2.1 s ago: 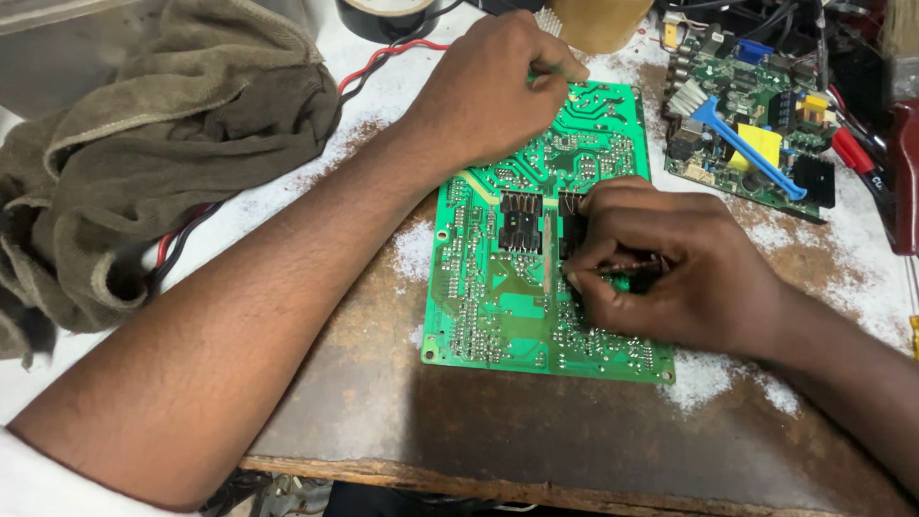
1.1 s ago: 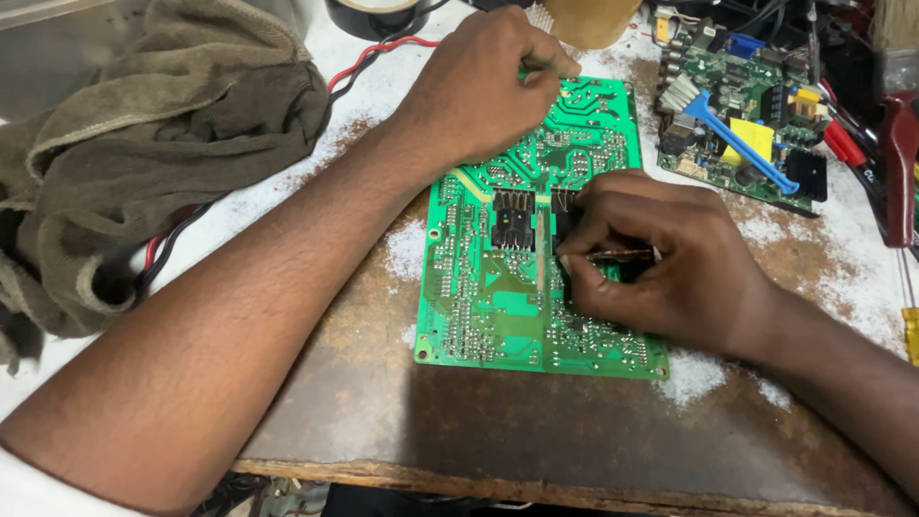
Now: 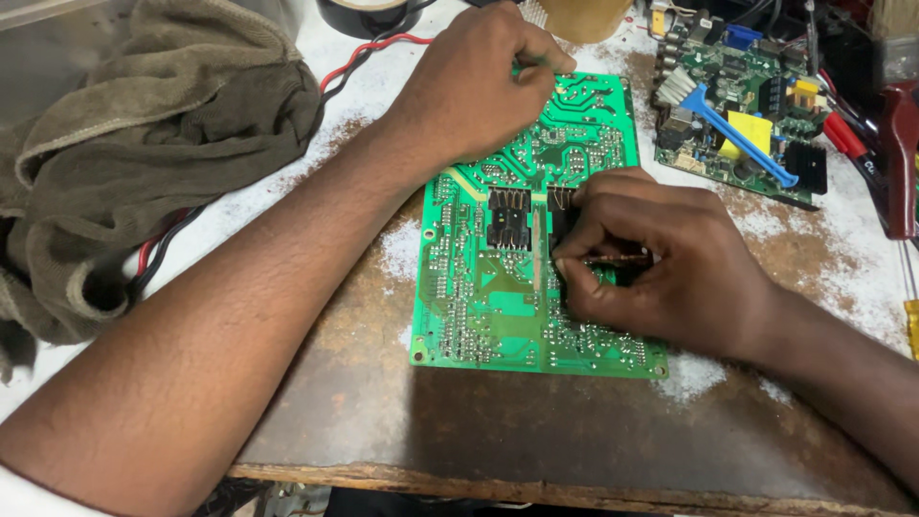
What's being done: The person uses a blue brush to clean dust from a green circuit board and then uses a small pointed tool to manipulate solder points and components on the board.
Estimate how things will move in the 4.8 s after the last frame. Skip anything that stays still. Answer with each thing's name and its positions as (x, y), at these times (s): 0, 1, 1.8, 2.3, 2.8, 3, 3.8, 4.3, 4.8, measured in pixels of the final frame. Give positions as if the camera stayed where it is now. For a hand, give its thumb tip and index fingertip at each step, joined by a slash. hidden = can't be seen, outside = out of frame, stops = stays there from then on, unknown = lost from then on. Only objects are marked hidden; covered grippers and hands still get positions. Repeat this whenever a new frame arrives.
thin copper-wrapped pointed tool: (602, 258) (602, 271) (601, 244) (601, 243) (600, 227) (602, 247) (597, 233) (727, 239) (722, 227)
right hand: (569, 279)/(579, 273) (566, 276)/(578, 276) (569, 250)/(574, 256) (568, 249)/(573, 250) (567, 245)/(576, 247) (568, 251)/(577, 253) (569, 247)/(572, 245) (733, 245)/(702, 241) (736, 148)/(747, 137)

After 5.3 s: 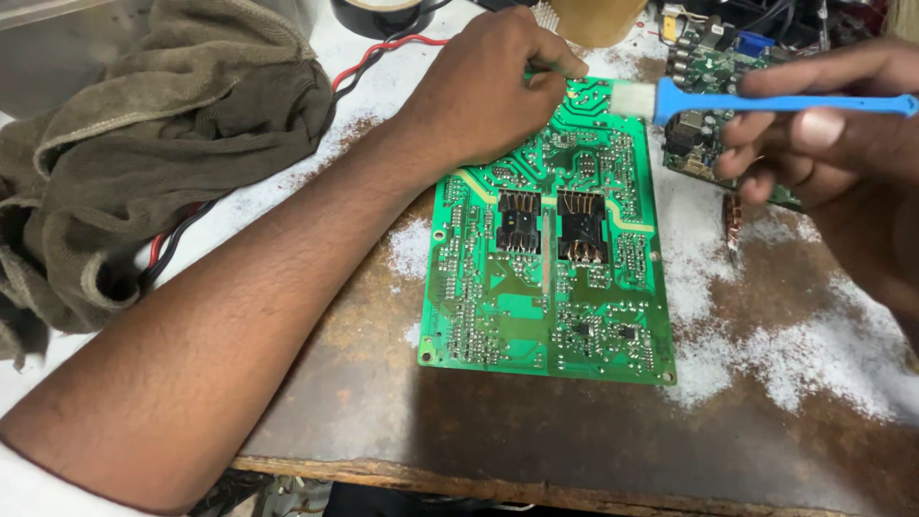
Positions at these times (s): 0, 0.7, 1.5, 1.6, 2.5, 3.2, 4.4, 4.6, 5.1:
small blue brush: (761, 102) (631, 218) (634, 202) (642, 179) (776, 130) (779, 145) stops
thin copper-wrapped pointed tool: (732, 228) (732, 228) (732, 228) (732, 228) (732, 228) (722, 144) (608, 244) (601, 230) (609, 245)
right hand: (808, 116)/(782, 106) (661, 164)/(629, 192) (642, 203)/(622, 218) (650, 190)/(631, 200) (780, 155)/(774, 118) (736, 174)/(720, 162) (590, 259)/(577, 242) (581, 251)/(572, 234) (582, 258)/(576, 242)

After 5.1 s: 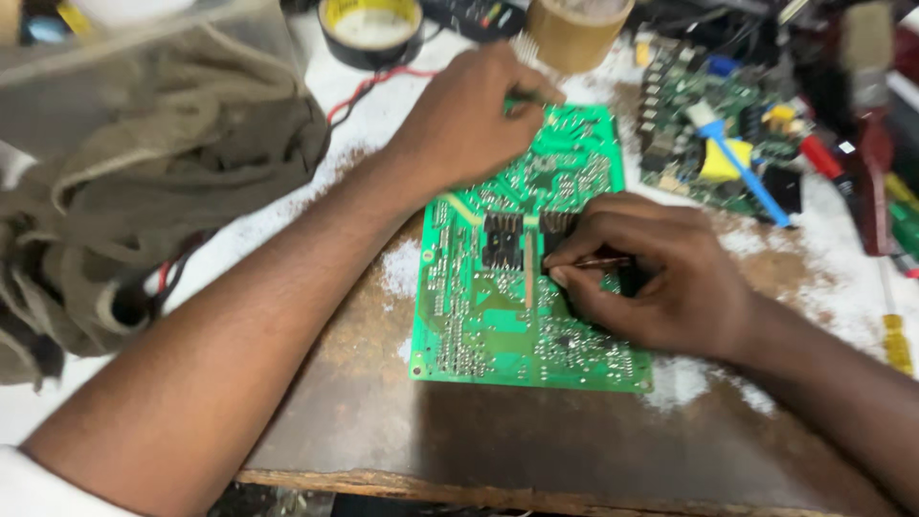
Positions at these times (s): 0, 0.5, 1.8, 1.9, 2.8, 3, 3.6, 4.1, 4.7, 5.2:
thin copper-wrapped pointed tool: (587, 263) (592, 248) (587, 224) (584, 223) (588, 245) (585, 233) (588, 235) stops
right hand: (564, 275)/(557, 260) (566, 272)/(569, 262) (567, 248)/(566, 237) (568, 244)/(569, 234) (559, 253)/(570, 242) (559, 251)/(571, 241) (562, 253)/(575, 244) (562, 256)/(575, 251) stops

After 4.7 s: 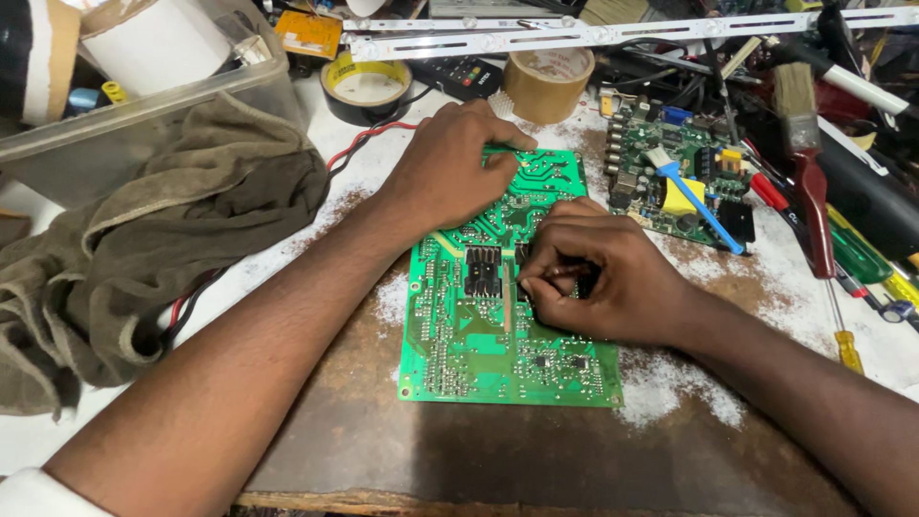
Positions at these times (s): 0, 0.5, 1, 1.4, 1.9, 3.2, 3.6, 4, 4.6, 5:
thin copper-wrapped pointed tool: (553, 273) (554, 267) (555, 269) (553, 263) (556, 260) (561, 262) (574, 227) (582, 216) (570, 237) (567, 241)
right hand: (530, 287)/(542, 282) (532, 285)/(544, 278) (534, 292)/(543, 284) (532, 284)/(544, 278) (531, 281)/(543, 277) (537, 275)/(543, 271) (553, 235)/(551, 224) (565, 224)/(565, 213) (551, 247)/(552, 233) (546, 257)/(546, 247)

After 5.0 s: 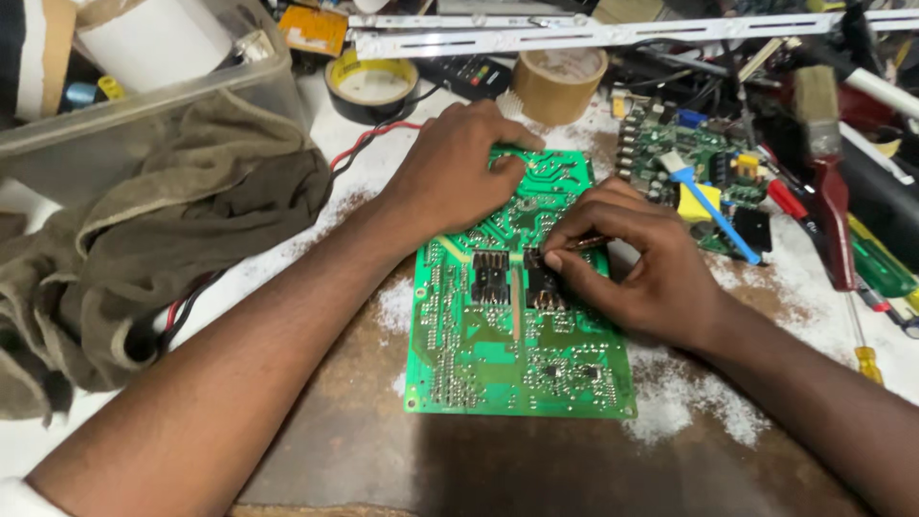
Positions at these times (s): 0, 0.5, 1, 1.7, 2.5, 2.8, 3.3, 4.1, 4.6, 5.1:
thin copper-wrapped pointed tool: (576, 246) (566, 257) (552, 268) (553, 266) (554, 270) (557, 271) (565, 267) (565, 260) (557, 282) (555, 281)
right hand: (553, 262)/(554, 252) (543, 275)/(543, 265) (530, 287)/(531, 279) (530, 287)/(534, 283) (533, 288)/(535, 282) (537, 289)/(539, 283) (538, 288)/(541, 282) (537, 281)/(544, 275) (530, 306)/(533, 301) (531, 304)/(538, 299)

